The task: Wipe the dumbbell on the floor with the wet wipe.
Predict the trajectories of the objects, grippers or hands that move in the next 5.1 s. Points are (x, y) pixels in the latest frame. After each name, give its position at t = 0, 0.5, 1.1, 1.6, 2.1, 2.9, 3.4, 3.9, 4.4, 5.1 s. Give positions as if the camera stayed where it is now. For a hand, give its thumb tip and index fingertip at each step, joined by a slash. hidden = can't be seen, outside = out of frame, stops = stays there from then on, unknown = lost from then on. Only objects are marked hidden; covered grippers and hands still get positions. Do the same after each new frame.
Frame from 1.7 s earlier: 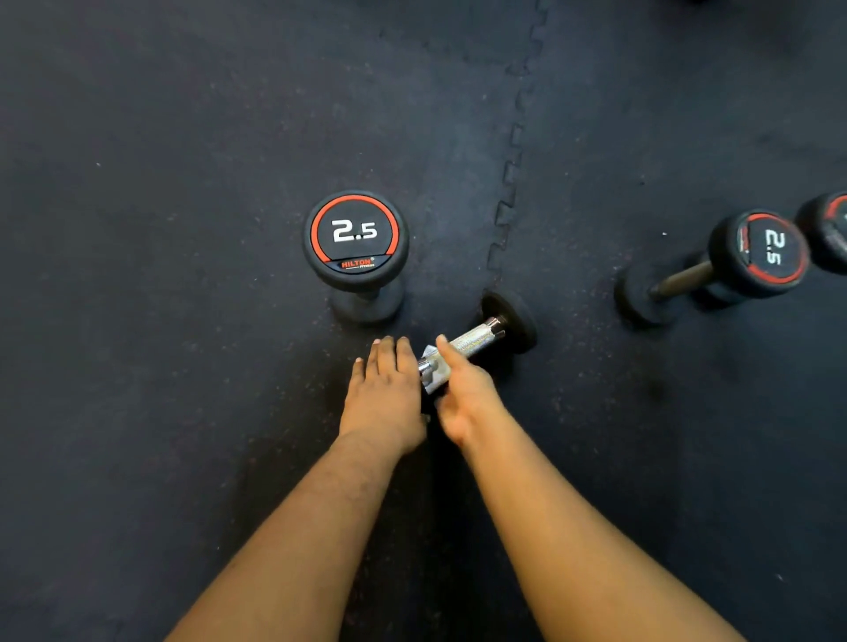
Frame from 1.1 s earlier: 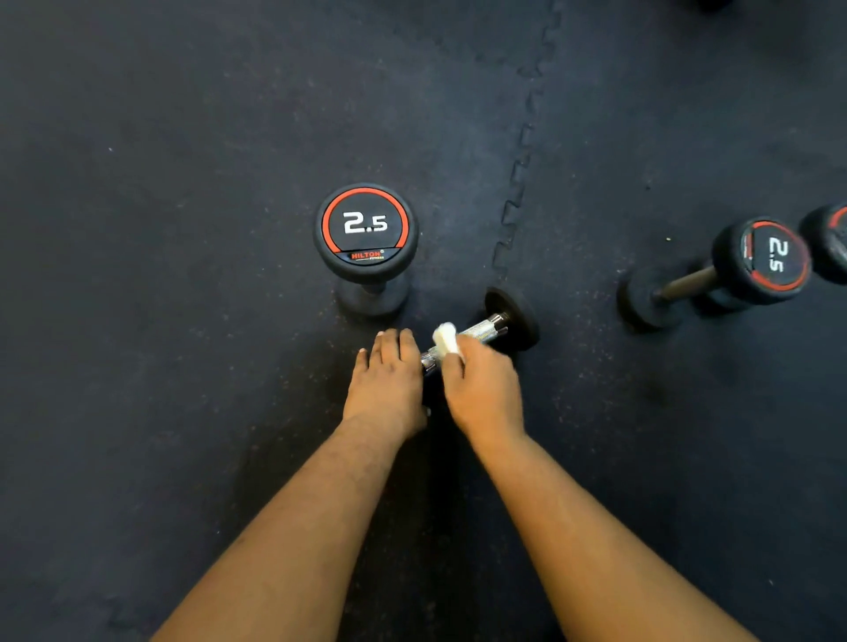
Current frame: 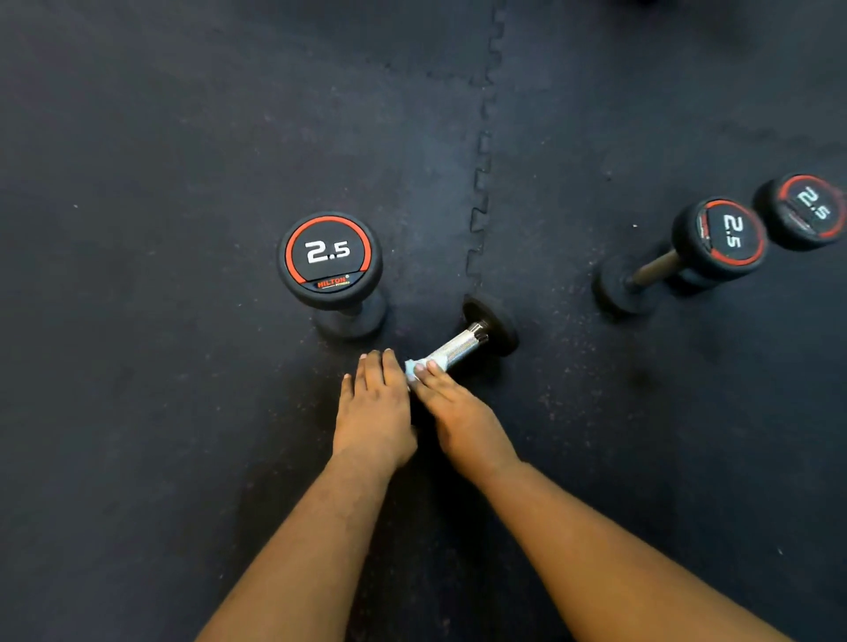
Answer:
white wet wipe: (422, 368) (435, 360) (529, 316) (642, 278) (683, 322) (563, 338) (475, 349) (467, 353) (460, 356) (494, 339)
black and red 2.5 dumbbell: (441, 357) (439, 358) (491, 288) (505, 269) (493, 275) stops
black and red 2.5 dumbbell: (670, 263) (670, 263) (670, 263) (670, 263) (671, 257) (520, 347) (474, 356) (481, 357) (474, 360) (470, 362)
left hand: (413, 421)/(383, 343) (424, 420)/(382, 342) (516, 340)/(506, 237) (568, 278)/(535, 187) (723, 284)/(729, 190) (519, 425)/(480, 335) (449, 421)/(408, 332) (443, 417)/(425, 330) stops
right hand: (437, 404)/(414, 372) (450, 354)/(433, 345) (533, 295)/(520, 298) (657, 269)/(643, 260) (700, 319)/(689, 311) (570, 360)/(560, 333) (463, 392)/(442, 353) (448, 396)/(437, 344) (454, 415)/(447, 360) (474, 377)/(465, 345)

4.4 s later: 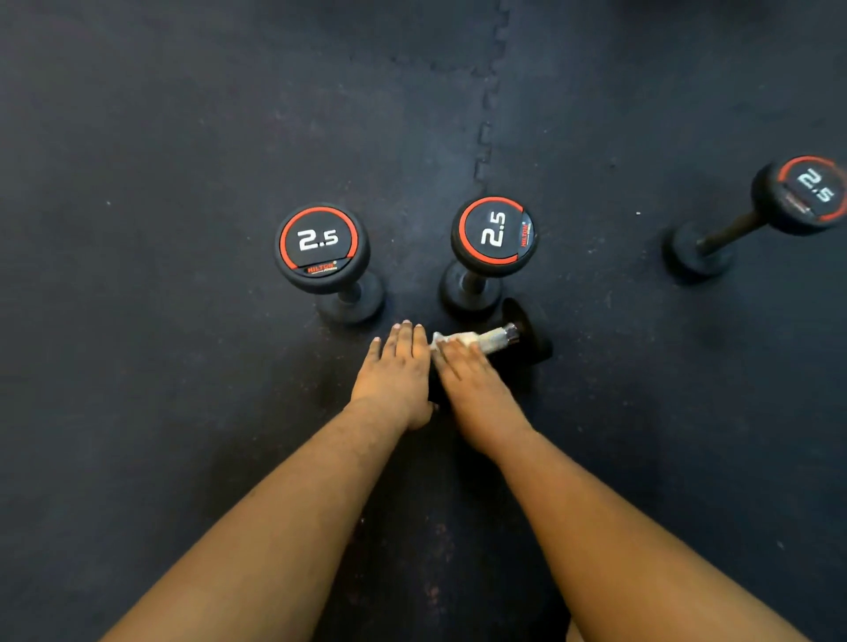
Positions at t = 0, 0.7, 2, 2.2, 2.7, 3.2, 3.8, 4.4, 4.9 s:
white wet wipe: (453, 342) (485, 325) (486, 340) (492, 356) (491, 345) (486, 338) (468, 376) (450, 346) (469, 331)
right hand: (446, 397)/(440, 345) (465, 361)/(457, 330) (495, 328)/(494, 328) (500, 329)/(501, 332) (501, 330)/(495, 328) (495, 321)/(492, 323) (474, 365)/(466, 353) (454, 400)/(443, 356) (458, 369)/(446, 333)

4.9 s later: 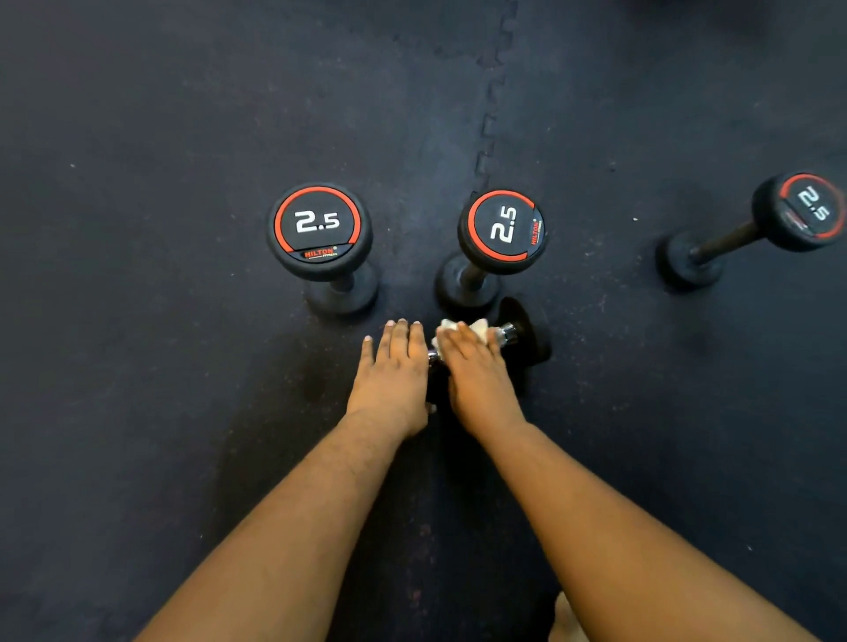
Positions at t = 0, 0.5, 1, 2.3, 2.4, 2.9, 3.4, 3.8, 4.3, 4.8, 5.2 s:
white wet wipe: (466, 328) (489, 368) (480, 353) (518, 348) (534, 355) outside outside outside outside (724, 247) (643, 300)
black and red 2.5 dumbbell: (467, 345) (466, 347) (463, 346) (465, 339) (482, 336) (463, 333) stops
black and red 2.5 dumbbell: (740, 237) (740, 237) (740, 237) (740, 237) (740, 237) (740, 237) (740, 237) (740, 237) (732, 242) (662, 294) (631, 311)
left hand: (431, 402)/(413, 317) (434, 403)/(411, 315) (432, 401)/(410, 315) (485, 377)/(490, 267) (498, 369)/(503, 277) outside/(814, 320) outside outside (826, 250)/(801, 171) (716, 340)/(657, 263) (659, 362)/(601, 308)
right hand: (453, 366)/(442, 329) (502, 366)/(501, 350) (486, 349)/(496, 334) (528, 346)/(516, 322) (537, 342)/(530, 320) outside outside outside outside (746, 251)/(712, 237) (682, 333)/(639, 307)

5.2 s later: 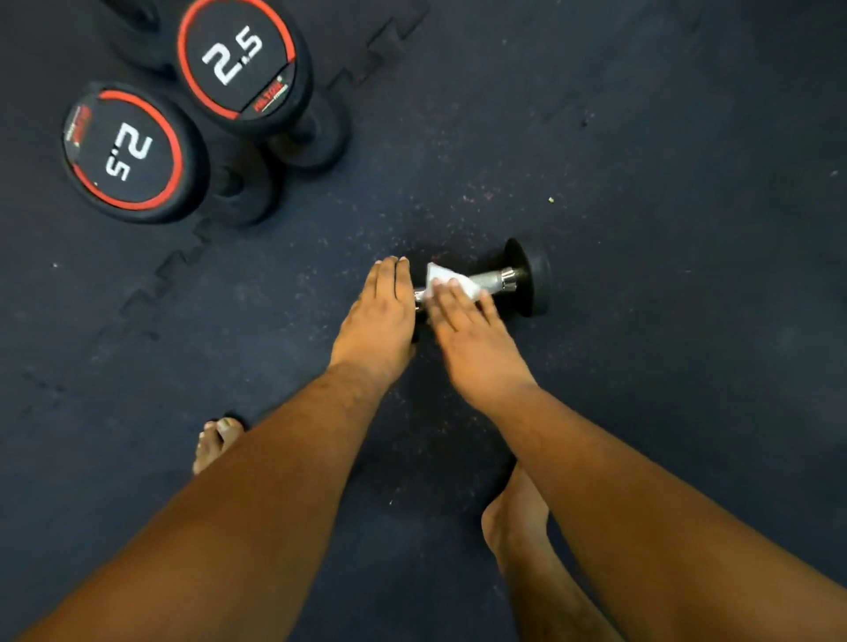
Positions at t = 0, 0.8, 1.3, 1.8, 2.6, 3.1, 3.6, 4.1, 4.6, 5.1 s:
white wet wipe: (450, 281) hidden hidden hidden (434, 271) (443, 293) (461, 284) (436, 316) (461, 288) (486, 261)
left hand: (411, 342)/(396, 257) (408, 339)/(396, 249) (406, 340)/(396, 247) (403, 340)/(396, 248) (405, 338)/(397, 250) (395, 336)/(397, 250) (395, 338)/(396, 249) (392, 335)/(399, 249) (397, 340)/(398, 251) (399, 340)/(399, 246)
right hand: (454, 335)/(438, 284) (424, 307)/(418, 272) (422, 309)/(418, 278) (453, 325)/(437, 277) (442, 309)/(417, 270) (455, 296)/(455, 277) (467, 266)/(465, 262) (435, 307)/(421, 298) (464, 306)/(458, 275) (490, 309)/(472, 257)

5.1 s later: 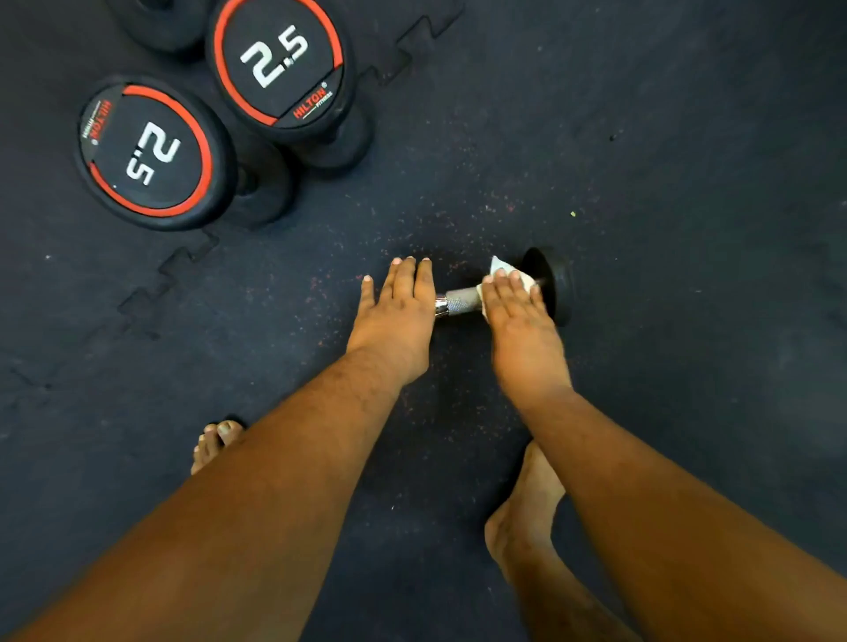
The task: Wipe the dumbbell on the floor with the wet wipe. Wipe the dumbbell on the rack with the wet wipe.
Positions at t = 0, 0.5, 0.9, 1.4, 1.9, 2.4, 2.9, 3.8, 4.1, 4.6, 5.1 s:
white wet wipe: (507, 275) (474, 266) (450, 279) (485, 316) (449, 343) hidden hidden hidden hidden hidden hidden
black and red 2.5 dumbbell: (479, 298) (475, 285) (479, 287) (407, 304) (355, 296) (346, 276) (346, 276) hidden hidden hidden hidden
left hand: (414, 352)/(419, 256) (428, 350)/(413, 237) (427, 352)/(414, 250) (430, 377)/(424, 237) (388, 343)/(363, 209) unknown
right hand: (508, 324)/(493, 271) (466, 321)/(457, 267) (454, 329)/(433, 290) (499, 326)/(485, 289) (468, 333)/(458, 299) unknown

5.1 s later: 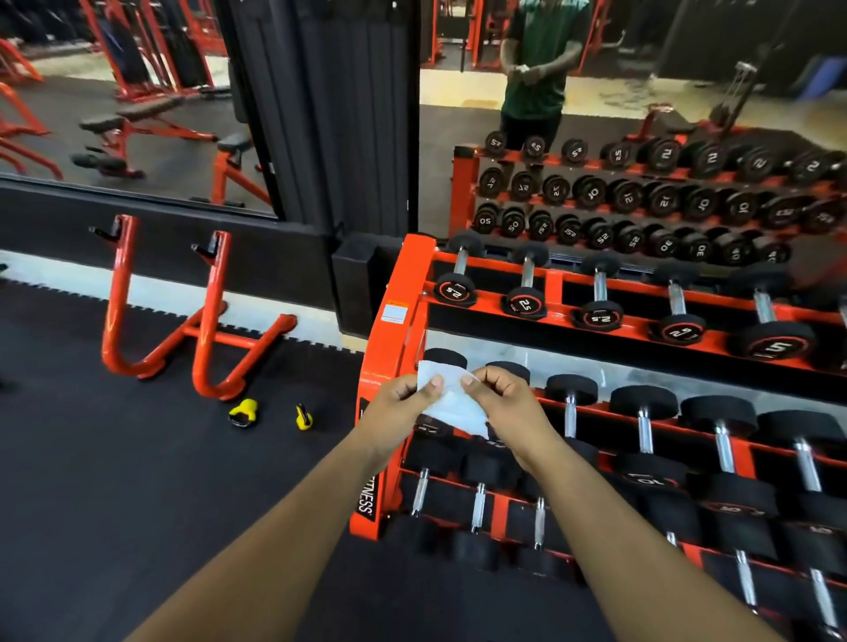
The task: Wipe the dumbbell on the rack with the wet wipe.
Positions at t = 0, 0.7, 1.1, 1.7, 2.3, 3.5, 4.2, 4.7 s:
white wet wipe: (451, 397) (501, 357) (469, 350) (440, 321) (473, 330) (526, 316) (479, 304) (479, 305)
left hand: (438, 377)/(450, 388) (471, 323)/(480, 329) (481, 314)/(464, 337) (418, 280)/(436, 305) (447, 330)/(452, 328) (501, 315)/(508, 316) (469, 298)/(471, 292) (459, 289)/(464, 299)
right hand: (466, 375)/(465, 394) (522, 325)/(522, 348) (479, 340)/(478, 331) (466, 330)/(455, 325) (504, 339)/(493, 332) (554, 296)/(527, 313) (503, 282)/(499, 297) (497, 311)/(499, 274)

